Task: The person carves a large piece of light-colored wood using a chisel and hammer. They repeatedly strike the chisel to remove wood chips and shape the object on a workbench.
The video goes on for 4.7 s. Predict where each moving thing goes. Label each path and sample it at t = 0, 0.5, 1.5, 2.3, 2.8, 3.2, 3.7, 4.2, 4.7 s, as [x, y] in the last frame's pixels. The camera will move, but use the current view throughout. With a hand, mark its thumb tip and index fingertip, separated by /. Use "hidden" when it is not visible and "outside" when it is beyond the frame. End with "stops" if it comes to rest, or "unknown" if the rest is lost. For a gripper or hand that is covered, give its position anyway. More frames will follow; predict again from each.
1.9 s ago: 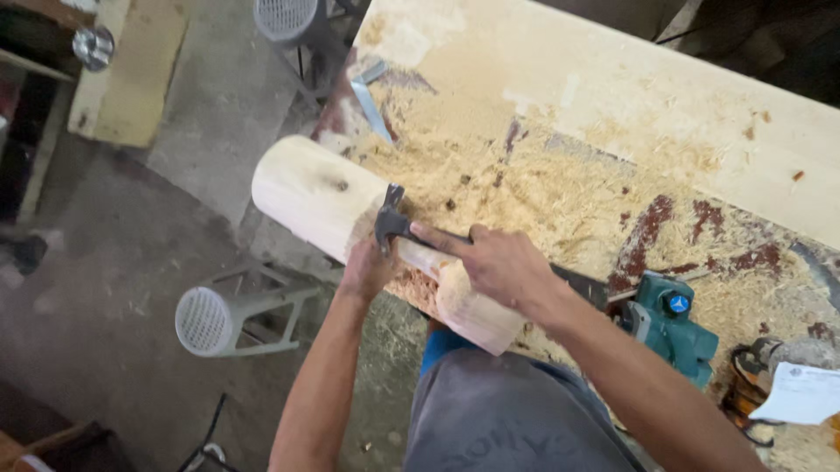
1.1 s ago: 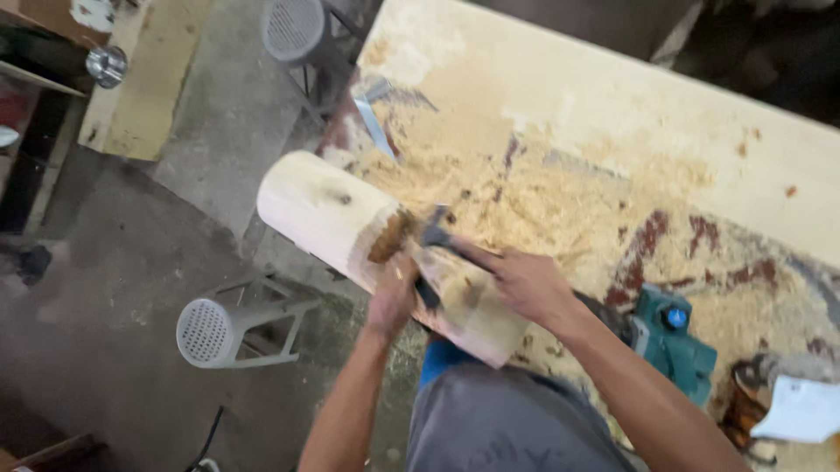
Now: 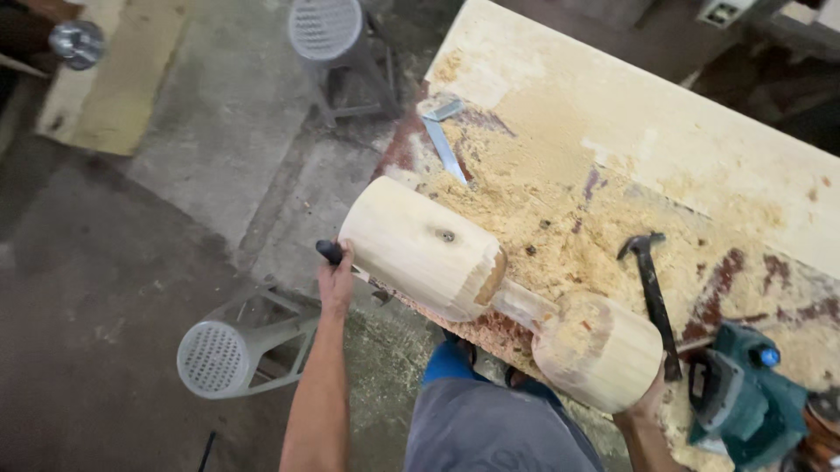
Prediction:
black-handled claw hammer: [654, 302] [654, 302] [669, 306] [565, 196] [454, 252] [534, 207] [561, 190] [562, 212] [581, 203]
black-handled chisel: [341, 260] [353, 220] [434, 253] [452, 244] [462, 247] [447, 243] [458, 242] [463, 245] [458, 252]
left hand: [348, 245]/[347, 239] [362, 216]/[347, 227] [451, 251]/[435, 242] [461, 246]/[446, 239] [474, 251]/[448, 239] [463, 246]/[438, 234] [470, 247]/[446, 230] [472, 255]/[451, 233] [470, 254]/[443, 231]
right hand: [662, 357]/[635, 337] [647, 350]/[620, 343] [634, 287]/[639, 285] [543, 200]/[520, 137] [453, 242]/[338, 230] [494, 208]/[415, 173] [534, 189]/[477, 147] [535, 212]/[471, 170] [541, 203]/[475, 181]

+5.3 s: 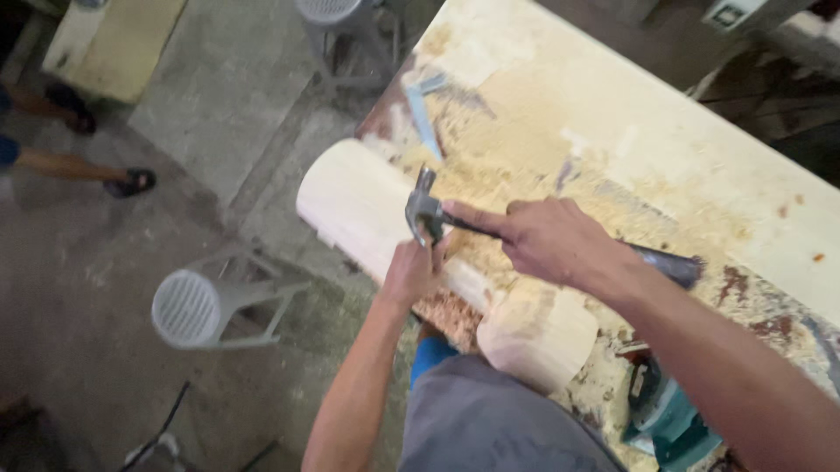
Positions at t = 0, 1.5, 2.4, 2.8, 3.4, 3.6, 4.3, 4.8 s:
black-handled claw hammer: [538, 237] [532, 229] [550, 245] [554, 248] [567, 287] [599, 279] [554, 264] [559, 287]
black-handled chisel: [434, 236] [427, 230] [427, 240] [431, 240] [433, 264] [415, 260] [432, 242] [422, 254]
left hand: [445, 247]/[435, 238] [436, 237]/[424, 212] [438, 244]/[423, 230] [442, 247]/[428, 234] [444, 264]/[443, 250] [433, 256]/[430, 256] [449, 254]/[438, 232] [437, 257]/[434, 241]
right hand: [509, 238]/[444, 204] [518, 221]/[480, 161] [521, 239]/[478, 183] [526, 236]/[505, 174] [532, 268]/[480, 223] [570, 263]/[582, 199] [524, 264]/[489, 217] [525, 285]/[480, 242]

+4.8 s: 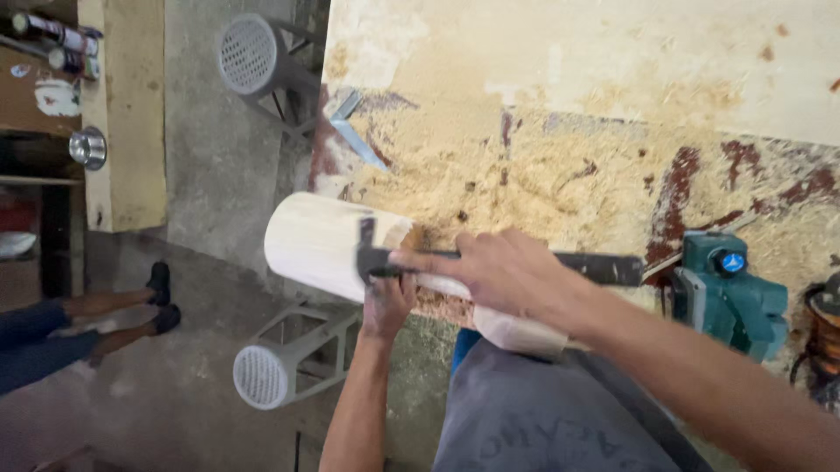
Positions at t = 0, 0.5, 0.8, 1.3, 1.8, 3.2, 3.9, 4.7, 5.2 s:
black-handled claw hammer: [492, 264] [479, 265] [496, 259] [483, 244] [360, 221] [306, 191] [404, 227] [412, 254] [457, 264]
black-handled chisel: [388, 273] [387, 274] [386, 274] [348, 270] [357, 253] [364, 261] [377, 267] [392, 262] [407, 273]
left hand: [405, 268]/[393, 256] [419, 270]/[416, 271] [398, 269]/[395, 262] [364, 262]/[359, 263] [372, 250]/[356, 244] [379, 257]/[357, 249] [390, 263]/[370, 255] [405, 260]/[392, 258] [416, 267]/[414, 259]
right hand: [461, 275]/[396, 258] [459, 282]/[410, 278] [486, 268]/[451, 238] [481, 250]/[420, 209] [370, 223]/[278, 218] [317, 192]/[206, 185] [377, 243]/[304, 264] [396, 254]/[324, 256] [428, 268]/[368, 275]

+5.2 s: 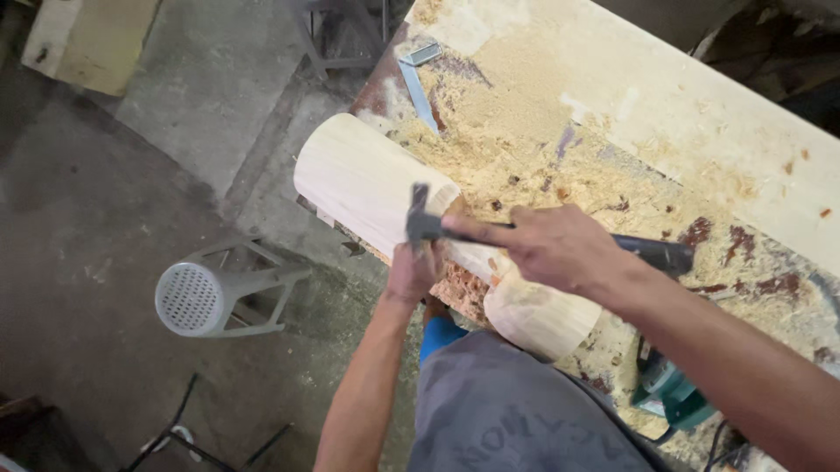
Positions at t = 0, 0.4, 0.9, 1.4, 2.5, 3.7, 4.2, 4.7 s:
black-handled claw hammer: [538, 240] [577, 248] [575, 252] [505, 235] [540, 285] [551, 276] [549, 282] [589, 286]
black-handled chisel: [425, 243] [417, 251] [418, 217] [416, 217] hidden hidden hidden [457, 300]
left hand: [437, 240]/[436, 232] [438, 250]/[436, 246] [431, 220]/[421, 202] [431, 229]/[421, 213] [428, 233]/[428, 207] [432, 235]/[434, 240] [434, 237]/[423, 208] [469, 292]/[463, 272]
right hand: [500, 236]/[442, 220] [551, 253]/[526, 185] [548, 242]/[515, 193] [486, 227]/[441, 183] [507, 281]/[468, 257] [525, 282]/[488, 260] [521, 281]/[469, 267] [568, 284]/[583, 222]

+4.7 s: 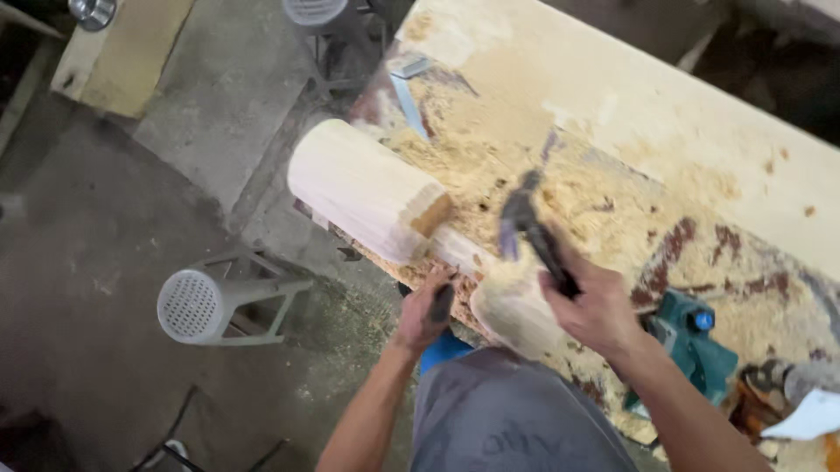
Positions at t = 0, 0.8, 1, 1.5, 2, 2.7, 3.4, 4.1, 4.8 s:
black-handled claw hammer: [562, 275] [509, 167] [428, 137] [427, 153] [372, 154] [422, 168] [415, 145] [430, 173] [439, 190]
black-handled chisel: [442, 299] [391, 199] [399, 194] [402, 195] [400, 209] [400, 209] [406, 211] [407, 220] [414, 223]
left hand: [454, 292]/[448, 272] [409, 209]/[392, 198] [412, 203]/[391, 180] [412, 205]/[392, 184] [411, 214]/[398, 197] [414, 215]/[391, 196] [415, 222]/[405, 212] [414, 227]/[397, 212] [421, 233]/[402, 214]
right hand: [542, 275]/[554, 216] [496, 180]/[457, 125] [415, 150]/[358, 101] [425, 163]/[370, 160] [369, 162]/[289, 135] [404, 181]/[340, 174] [411, 154]/[341, 112] [422, 179]/[355, 133] [429, 198]/[364, 177]

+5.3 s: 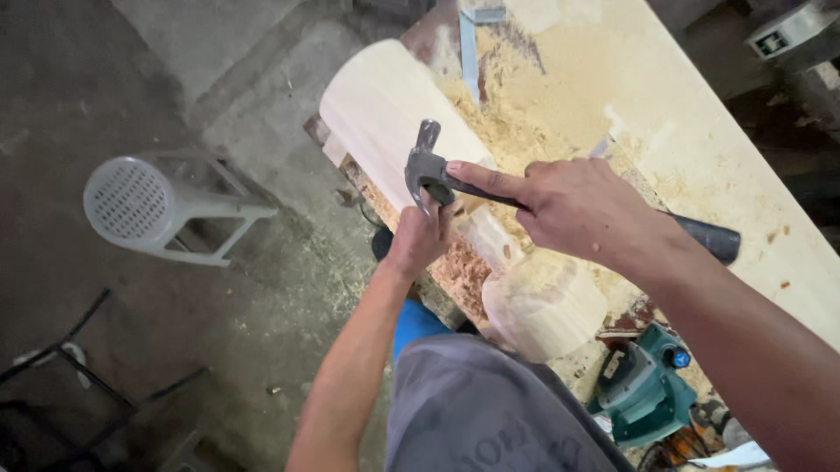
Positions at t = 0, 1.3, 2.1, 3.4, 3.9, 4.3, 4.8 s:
black-handled claw hammer: [551, 203] [616, 275] [583, 249] [576, 226] [570, 251] [550, 289] [568, 298]
black-handled chisel: [445, 199] [486, 293] [416, 192] [427, 204] hidden hidden hidden
left hand: [450, 204]/[444, 190] [486, 294]/[497, 274] [431, 205]/[426, 199] [446, 210]/[439, 189] [450, 222]/[453, 216] [441, 227]/[452, 204] [439, 230]/[441, 222]
right hand: [525, 197]/[444, 169] [602, 277]/[576, 214] [566, 245]/[527, 167] [544, 225]/[466, 185] [534, 251]/[497, 218] [542, 274]/[497, 241] [537, 289]/[488, 253]

